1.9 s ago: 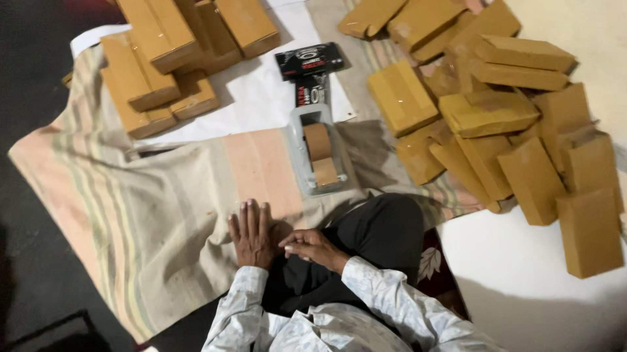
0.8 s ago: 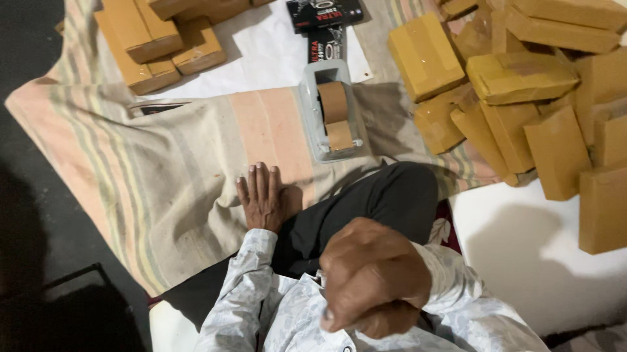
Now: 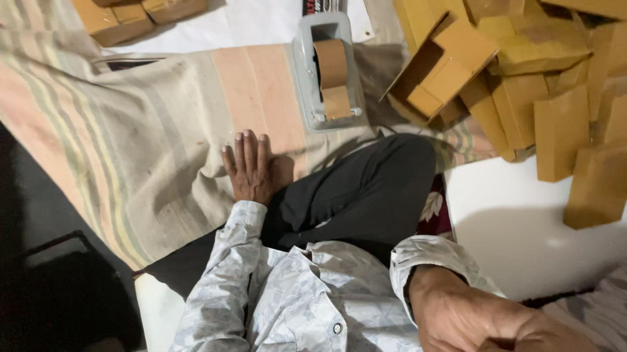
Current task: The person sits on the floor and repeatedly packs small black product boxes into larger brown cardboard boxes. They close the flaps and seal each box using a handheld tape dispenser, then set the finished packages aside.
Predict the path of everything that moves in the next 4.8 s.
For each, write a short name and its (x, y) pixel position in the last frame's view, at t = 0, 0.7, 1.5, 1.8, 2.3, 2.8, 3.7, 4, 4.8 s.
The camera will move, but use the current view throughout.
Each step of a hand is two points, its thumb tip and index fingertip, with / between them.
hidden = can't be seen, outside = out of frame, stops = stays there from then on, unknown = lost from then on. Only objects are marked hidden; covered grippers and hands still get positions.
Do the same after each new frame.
brown cardboard box: (441, 68) (441, 68) (416, 3) (242, 77) (255, 87) (255, 87) (262, 89) (259, 73) (271, 107)
black ULTRA product box: hidden hidden outside outside outside outside (322, 105) (319, 130) (335, 149)
left hand: (275, 159)/(261, 136) (276, 156)/(262, 134) (273, 154)/(262, 128) (266, 158)/(258, 135) (228, 160)/(217, 157) (215, 151)/(205, 138) (228, 42)/(217, 47) (211, 62)/(214, 71) (227, 127)/(225, 137)
right hand: outside/(552, 351) (569, 321)/(544, 301) (442, 99)/(444, 82) (264, 95)/(279, 78) outside outside (378, 91)/(372, 72) (372, 111)/(363, 93) (356, 128)/(353, 114)

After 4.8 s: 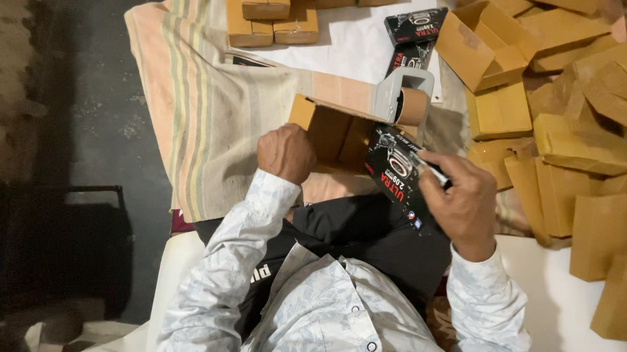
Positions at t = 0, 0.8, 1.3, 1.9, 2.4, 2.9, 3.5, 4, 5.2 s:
brown cardboard box: (338, 139) (334, 133) (336, 138) (336, 143) (342, 136) (319, 146) (323, 142) (321, 143) (336, 140)
black ULTRA product box: (404, 178) (328, 139) (334, 140) (333, 140) hidden hidden hidden hidden hidden
strip of brown tape: hidden hidden hidden hidden hidden (400, 146) (412, 139) (405, 175) (352, 142)
left hand: (302, 142)/(296, 150) (289, 139)/(280, 144) (325, 152)/(322, 145) (326, 149)/(302, 113) (344, 161)/(345, 130) (354, 177)/(388, 138) (355, 175)/(390, 137) (354, 179)/(389, 140) (340, 174)/(310, 118)
right hand: (424, 167)/(425, 155) (346, 132)/(367, 93) (347, 146)/(350, 129) (348, 169)/(361, 147) (357, 158)/(362, 156) (410, 147)/(410, 151) (418, 139)/(419, 151) (409, 172)/(404, 178) (351, 145)/(359, 149)

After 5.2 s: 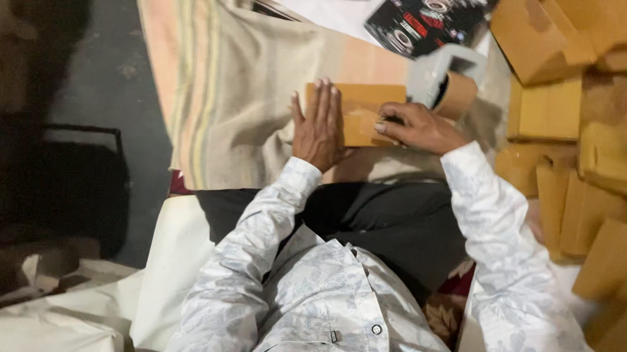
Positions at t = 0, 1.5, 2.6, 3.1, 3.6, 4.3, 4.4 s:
strip of brown tape: (377, 122) (381, 105) (371, 111) hidden hidden hidden hidden
left hand: (355, 154)/(333, 88) (350, 151)/(337, 94) (353, 152)/(349, 100) (349, 143)/(331, 94) (356, 144)/(327, 91) (349, 153)/(354, 81) (350, 153)/(353, 80)
right hand: (377, 127)/(383, 131) (384, 108)/(392, 97) (361, 119)/(378, 60) (334, 77)/(356, 44) (364, 76)/(383, 50) (357, 110)/(385, 74) (353, 119)/(383, 81)

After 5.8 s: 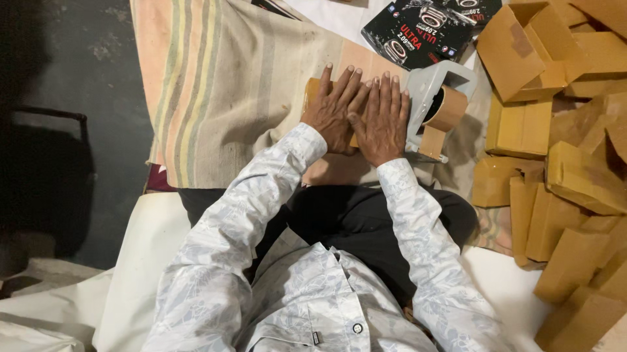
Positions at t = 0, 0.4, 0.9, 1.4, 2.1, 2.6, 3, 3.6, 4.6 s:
left hand: (355, 152)/(366, 83) (340, 152)/(360, 93) (341, 153)/(352, 87) (348, 149)/(336, 90) (375, 84)/(362, 85) (331, 150)/(358, 104) (327, 124)/(332, 89) (326, 87)/(324, 74) (340, 113)/(317, 100)
right hand: (347, 114)/(375, 81) (337, 173)/(358, 114) (340, 157)/(365, 86) (337, 147)/(349, 89) (357, 126)/(379, 84) (341, 159)/(365, 90) (370, 125)/(383, 92) (332, 79)/(337, 82) (334, 61)/(341, 62)

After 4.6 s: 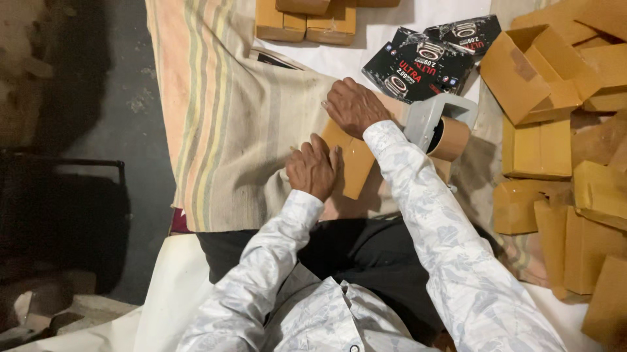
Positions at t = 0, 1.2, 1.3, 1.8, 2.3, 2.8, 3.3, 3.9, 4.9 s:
brown cardboard box: (351, 152) (339, 145) (335, 139) (336, 143) (339, 135) (333, 137) (332, 140) (335, 181) (301, 120)
left hand: (337, 147)/(315, 137) (345, 108)/(333, 73) (327, 102)/(309, 71) (311, 109)/(289, 112) (295, 110)/(293, 98) (302, 110)/(292, 103) (295, 109)/(294, 105) (313, 156)/(276, 135) (282, 161)/(281, 164)
right hand: (327, 101)/(335, 100) (366, 142)/(366, 127) (369, 123)/(370, 113) (365, 157)/(384, 136) (303, 125)/(319, 91) (341, 138)/(358, 104) (316, 131)/(330, 97) (343, 195)/(368, 186) (351, 201)/(347, 200)

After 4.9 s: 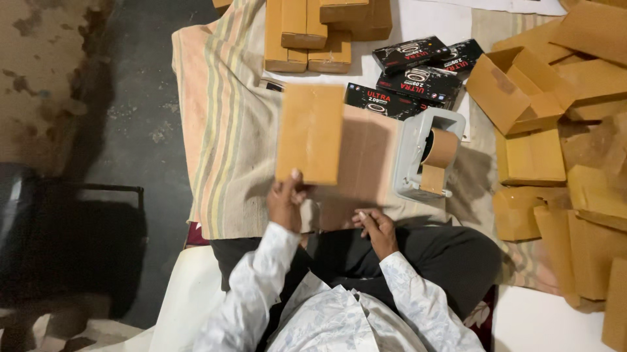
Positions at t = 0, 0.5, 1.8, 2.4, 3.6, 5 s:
brown cardboard box: (311, 134) (296, 30) (317, 49) (317, 49) hidden hidden
brown cardboard box: (517, 90) (517, 90) (517, 90) (516, 101) (487, 184) (325, 157)
left hand: (296, 172)/(295, 177) (284, 54)/(285, 64) (344, 126)/(337, 119) (345, 145)/(334, 130) unknown
right hand: (363, 213)/(359, 213) (345, 227)/(345, 224) (334, 260)/(330, 250) (498, 117)/(516, 109) (468, 215)/(466, 217) (331, 202)/(333, 189)

